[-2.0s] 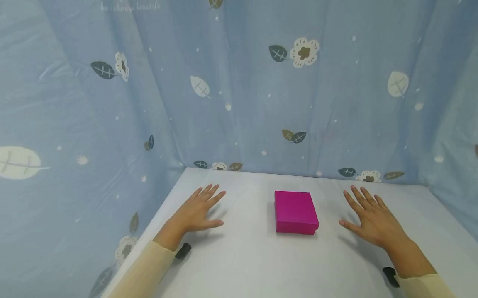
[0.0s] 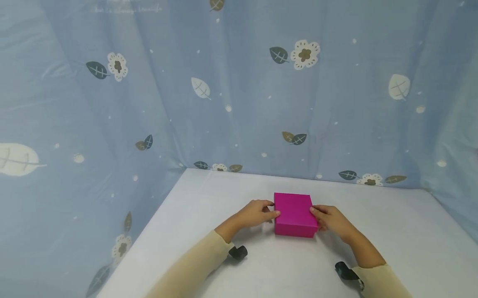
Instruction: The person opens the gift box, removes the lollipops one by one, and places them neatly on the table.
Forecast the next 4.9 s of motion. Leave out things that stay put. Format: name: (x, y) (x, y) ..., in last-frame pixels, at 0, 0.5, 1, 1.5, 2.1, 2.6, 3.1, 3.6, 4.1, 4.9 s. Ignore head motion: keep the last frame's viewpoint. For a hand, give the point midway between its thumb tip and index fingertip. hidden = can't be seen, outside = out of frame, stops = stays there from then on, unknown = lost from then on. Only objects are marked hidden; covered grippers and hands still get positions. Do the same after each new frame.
magenta gift box lid: (295, 210) (294, 209) (293, 206) (293, 203) (297, 199) (307, 202) (320, 199) (342, 213) (360, 229) (396, 255)
left hand: (277, 211) (276, 210) (274, 207) (274, 201) (277, 197) (286, 196) (296, 195) (315, 207) (341, 232) (382, 266)
right hand: (311, 211) (310, 209) (308, 206) (308, 202) (317, 196) (328, 198) (340, 202) (364, 211) (389, 232) (427, 265)

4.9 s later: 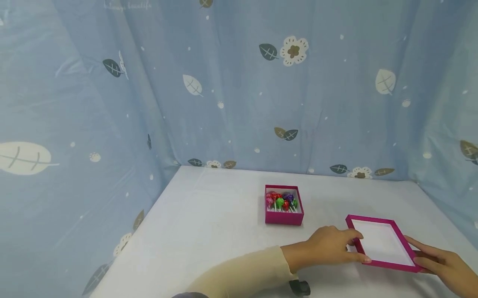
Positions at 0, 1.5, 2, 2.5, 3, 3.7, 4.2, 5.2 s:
magenta gift box lid: (382, 243) (393, 256) stops
green lollipop: (280, 203) (280, 203) (280, 203) (280, 203) (281, 202) (283, 199) (278, 188) (252, 191)
left hand: (368, 253) (370, 264) (317, 224) (281, 200) (279, 202) (283, 201) (280, 189) (253, 191)
right hand: (411, 251) (416, 249) (340, 207) (305, 198) (298, 204) stops

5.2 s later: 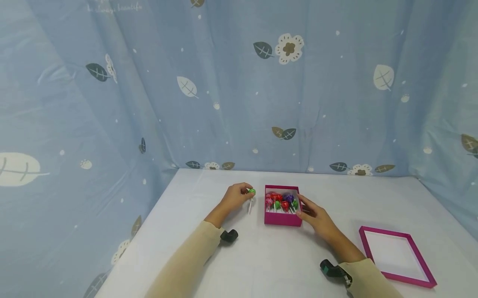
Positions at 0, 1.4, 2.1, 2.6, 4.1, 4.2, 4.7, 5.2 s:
red lollipop: (274, 196) (274, 196) (275, 196) (276, 196) (248, 188) (247, 190) (242, 193) (240, 194)
left hand: (253, 192) (253, 187) (276, 195) (275, 200) (250, 190) (248, 191) (242, 194) (241, 194)

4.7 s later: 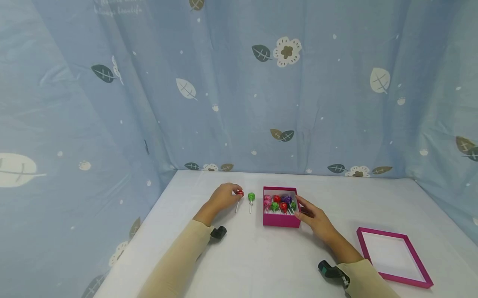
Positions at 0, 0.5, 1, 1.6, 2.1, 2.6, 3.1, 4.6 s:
purple lollipop: (288, 199) (288, 199) (288, 199) (288, 199) (288, 199) (289, 199) (289, 199) (266, 186)
left hand: (241, 195) (240, 196) (239, 192) (258, 190) (282, 195) (289, 201) (292, 202) (269, 187)

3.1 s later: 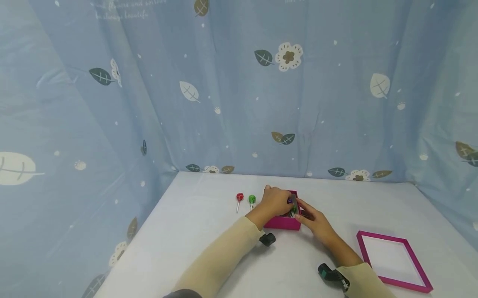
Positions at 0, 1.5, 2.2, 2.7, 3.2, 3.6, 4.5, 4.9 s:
purple lollipop: (289, 201) (267, 188) (251, 187) (237, 190) (228, 193) stops
left hand: (292, 204) (270, 189) (253, 189) (240, 191) (230, 193) stops

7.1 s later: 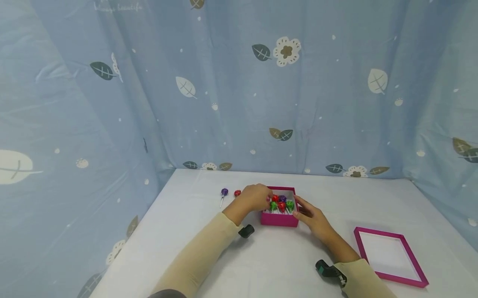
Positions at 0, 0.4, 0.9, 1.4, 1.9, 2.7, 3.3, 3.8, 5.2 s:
pink lollipop: (268, 199) (270, 198) (272, 196) (272, 193) (267, 188) (246, 182) (224, 184) (215, 186) (211, 190)
left hand: (269, 205) (267, 205) (273, 200) (274, 196) (268, 190) (247, 184) (226, 184) (216, 186) (211, 190)

